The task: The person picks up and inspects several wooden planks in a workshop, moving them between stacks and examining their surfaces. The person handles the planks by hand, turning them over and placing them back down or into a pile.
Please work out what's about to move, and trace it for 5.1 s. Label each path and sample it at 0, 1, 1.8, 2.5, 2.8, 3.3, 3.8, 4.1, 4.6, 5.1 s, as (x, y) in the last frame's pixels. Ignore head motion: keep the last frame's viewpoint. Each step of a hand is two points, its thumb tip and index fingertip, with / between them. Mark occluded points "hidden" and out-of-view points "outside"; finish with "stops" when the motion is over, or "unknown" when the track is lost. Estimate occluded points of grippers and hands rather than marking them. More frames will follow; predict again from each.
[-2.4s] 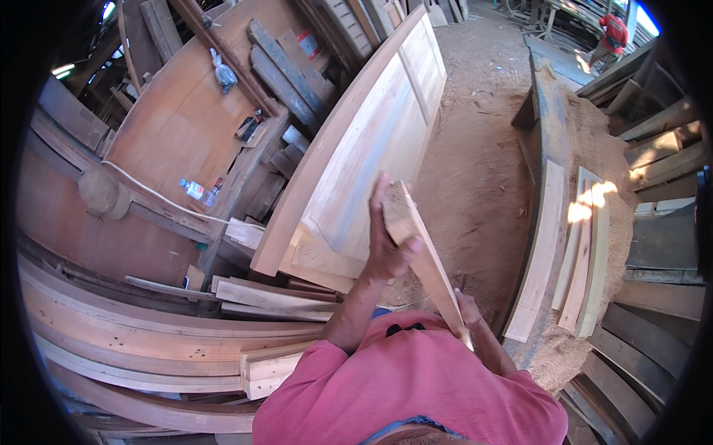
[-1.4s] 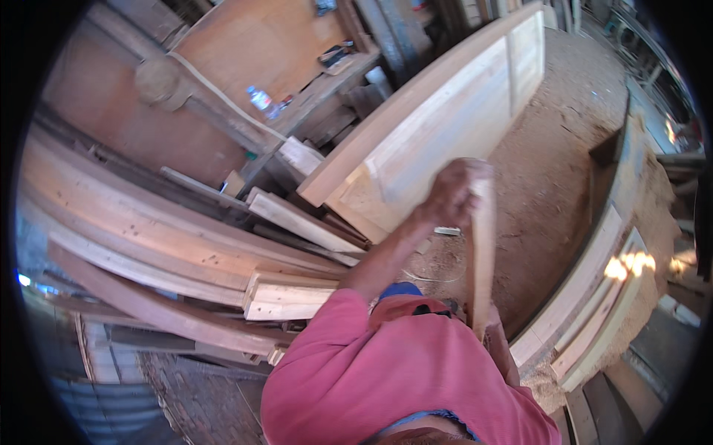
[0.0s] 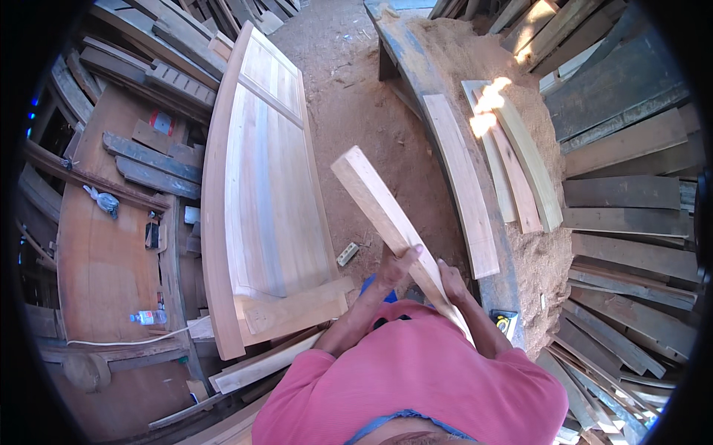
light wooden plank with small holes: (403, 239) (428, 183) (462, 157) (465, 172) (463, 181) (470, 174) (478, 167) (477, 160) (477, 160) (465, 175)
dark pencil: hidden (487, 229) (519, 223) (493, 301) (488, 293) (478, 277) (466, 259) (488, 208) (481, 197) hidden
left hand: (417, 251)/(412, 241) (414, 159)/(421, 161) (443, 119)/(444, 126) (440, 172)/(470, 161) (439, 170)/(474, 171) (447, 160)/(464, 171) (467, 179)/(491, 174) (470, 212)/(478, 218) (470, 198)/(469, 201) (467, 164)/(452, 176)
right hand: (441, 261)/(433, 277) (468, 236)/(463, 245) (495, 219)/(496, 229) (489, 278)/(496, 294) (463, 288)/(459, 292) (488, 283)/(483, 286) (489, 262)/(487, 261) (496, 208)/(494, 206) (497, 194)/(492, 192) (512, 269)/(508, 282)

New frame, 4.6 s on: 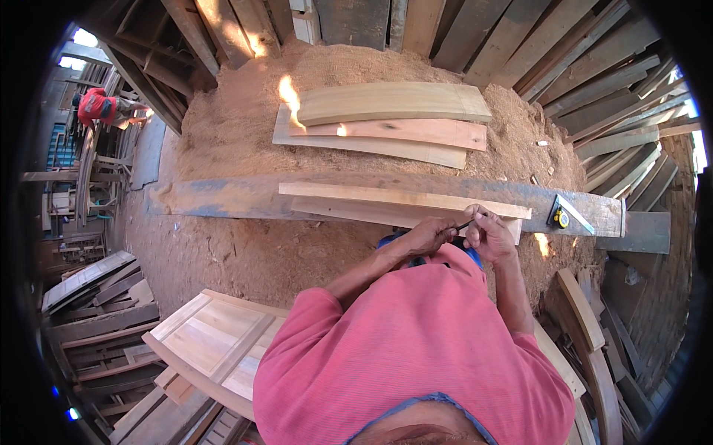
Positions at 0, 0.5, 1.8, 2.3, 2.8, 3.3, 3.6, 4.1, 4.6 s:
light wooden plank with small holes: (407, 199) (404, 199) (376, 210) (341, 248) (318, 249) (317, 237) (318, 233) (331, 227) (322, 225)
dark pencil: (462, 226) hidden hidden (420, 253) (394, 270) (376, 272) (372, 273) (416, 200) (427, 206)
left hand: (454, 233)/(455, 233) (395, 196)/(396, 209) (311, 230)/(323, 193) (302, 247)/(315, 230) (287, 252)/(301, 239) (285, 243)/(287, 224) (287, 237)/(287, 218) (289, 236)/(294, 214) (300, 227)/(308, 204)
right hand: (475, 214)/(468, 217) (524, 194)/(529, 198) (475, 226)/(451, 213) (431, 319)/(414, 279) (398, 337)/(356, 283) (390, 342)/(336, 275) (390, 345)/(332, 275) (419, 271)/(386, 263) (381, 283)/(382, 246)

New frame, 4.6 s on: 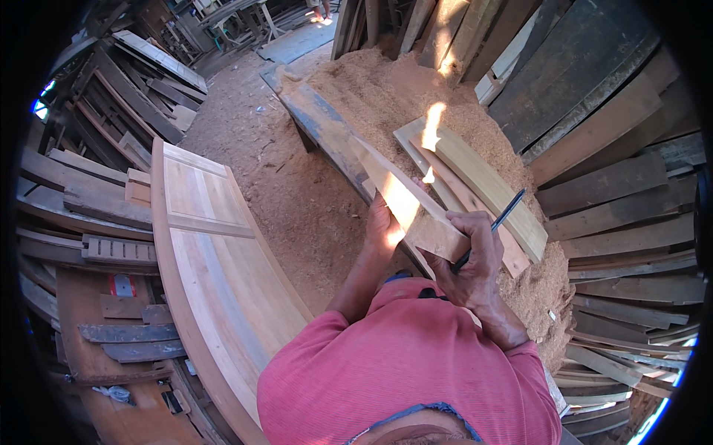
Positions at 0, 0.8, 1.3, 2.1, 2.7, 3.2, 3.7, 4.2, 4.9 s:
light wooden plank with small holes: (399, 198) (463, 189) (467, 208) (483, 264) (514, 373) (520, 405) (524, 405) (559, 308) (540, 297)
dark pencil: (494, 226) hidden hidden hidden hidden hidden hidden (538, 387) (534, 344)
left hand: (386, 185)/(404, 179) (400, 175)/(412, 173) (435, 187)/(439, 181) (428, 176)/(444, 171) (485, 374)/(521, 366) (500, 403)/(549, 401) (503, 407)/(552, 401) (552, 280)/(560, 262) (522, 251)/(529, 229)
right hand: (422, 249)/(452, 224) (547, 230)/(553, 225) (557, 319)/(556, 309) (526, 343)/(530, 330) (533, 393)/(541, 377) (523, 399)/(529, 386) (527, 399)/(529, 388) (545, 384)/(548, 380) (539, 337)/(535, 330)

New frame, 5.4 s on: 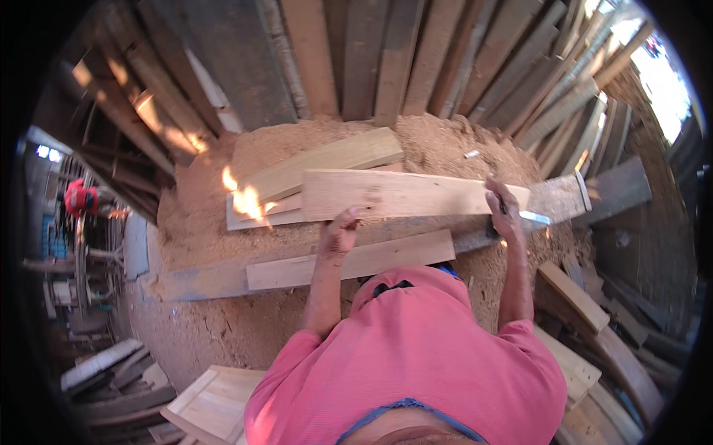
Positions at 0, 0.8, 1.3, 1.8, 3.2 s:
light wooden plank with small holes: (412, 196) (405, 220) (344, 249) (336, 265) (366, 266)
dark pencil: (500, 204) (485, 202) (383, 234) (360, 251) (405, 236)
left hand: (349, 210)/(338, 189) (332, 237)/(330, 212) (289, 249)/(283, 256) (312, 278)/(316, 287) (276, 286)/(273, 288)
right hand: (488, 194)/(488, 181) (476, 229)/(478, 210) (378, 256)/(378, 238) (367, 279)/(357, 254) (397, 270)/(403, 241)

